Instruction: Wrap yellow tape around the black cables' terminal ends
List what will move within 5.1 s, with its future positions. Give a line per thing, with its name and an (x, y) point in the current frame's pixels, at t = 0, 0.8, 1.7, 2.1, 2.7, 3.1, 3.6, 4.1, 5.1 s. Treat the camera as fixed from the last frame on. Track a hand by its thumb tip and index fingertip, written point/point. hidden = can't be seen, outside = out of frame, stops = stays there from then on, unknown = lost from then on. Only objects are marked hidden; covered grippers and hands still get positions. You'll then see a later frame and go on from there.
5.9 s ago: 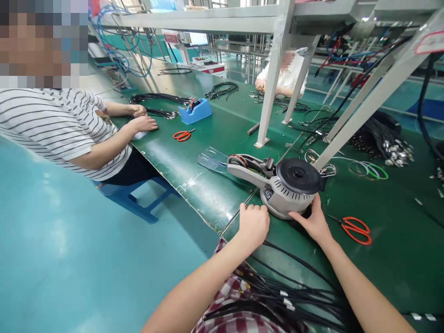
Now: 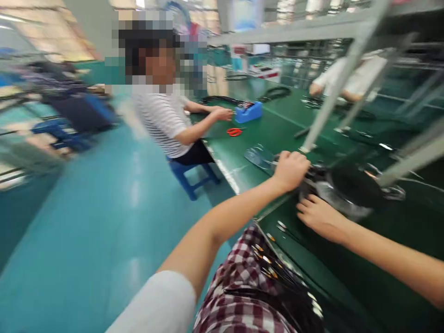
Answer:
yellow tape strip: hidden hidden (312, 165) (312, 167) (309, 154) (315, 160) (312, 162) (315, 171) (316, 172)
left hand: (310, 168)/(306, 170) (308, 165)/(306, 169) (311, 165)/(308, 170) (311, 166)/(308, 171) (309, 158)/(309, 159) (313, 163)/(315, 164) (313, 164)/(314, 165) (313, 169)/(314, 168) (310, 169)/(313, 171)
right hand: (301, 219)/(302, 219) (306, 215)/(310, 220) (309, 216)/(312, 221) (310, 214)/(313, 219) (309, 216)/(308, 216) (323, 158)/(317, 154) (316, 161)/(314, 159) (325, 170)/(319, 175) (333, 175)/(325, 178)

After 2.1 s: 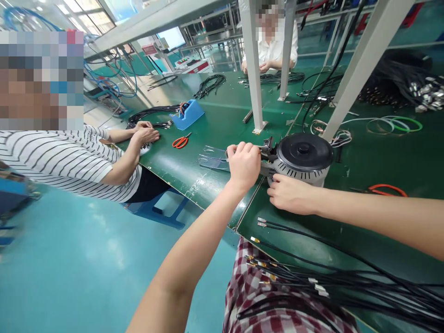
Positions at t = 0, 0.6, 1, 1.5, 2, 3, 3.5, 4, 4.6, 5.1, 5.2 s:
yellow tape strip: (260, 148) (247, 137) (255, 141) (253, 145) (260, 152) (264, 152) (266, 151) (257, 155) (254, 153) (254, 158) (255, 158)
left hand: (258, 148)/(258, 154) (249, 141)/(250, 141) (256, 144)/(259, 145) (256, 146)/(258, 146) (259, 151)/(260, 149) (258, 152)/(262, 152) (259, 151)/(262, 151) (279, 186)/(271, 189) (283, 199)/(283, 204) stops
right hand: (280, 197)/(284, 200) (273, 207)/(274, 205) (258, 136)/(253, 134) (254, 142)/(252, 141) (267, 149)/(265, 156) (279, 150)/(274, 155) (281, 149)/(278, 154) (266, 151)/(272, 157) (261, 140)/(258, 143) (270, 153)/(272, 156) (272, 156)/(274, 158)

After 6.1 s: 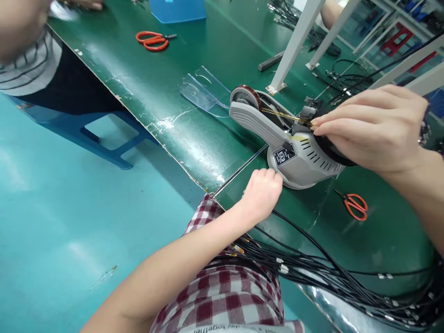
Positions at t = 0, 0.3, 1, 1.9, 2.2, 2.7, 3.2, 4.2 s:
yellow tape strip: (286, 117) (288, 117) (287, 117) (297, 119) (300, 119) (299, 118) (302, 115) (307, 115)
right hand: (323, 128)/(321, 130) (321, 130)/(319, 133) (323, 138)/(315, 134) (332, 136)/(326, 140) (335, 135)/(329, 139) (335, 136)/(330, 140) (339, 136)/(332, 140) (346, 134)/(336, 139)

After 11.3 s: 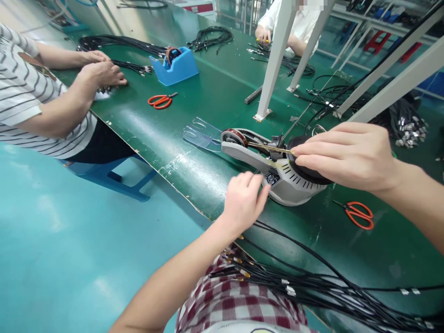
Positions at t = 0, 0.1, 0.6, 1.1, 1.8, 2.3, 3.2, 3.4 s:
yellow tape strip: (273, 148) (272, 149) (276, 155) (279, 152) (286, 146) (289, 147) (293, 145) (292, 144)
left hand: (269, 187)/(263, 183) (261, 171)/(261, 159) (258, 162)/(265, 151) (258, 160)/(266, 151) (260, 160)/(268, 149) (261, 159)/(269, 148) (263, 161)/(268, 146) (258, 170)/(263, 158)
right hand: (305, 163)/(301, 164) (304, 164)/(300, 166) (304, 168)/(300, 171) (308, 160)/(301, 163) (312, 151)/(307, 156) (313, 155)/(310, 158) (315, 151)/(309, 154) (316, 150)/(307, 155)

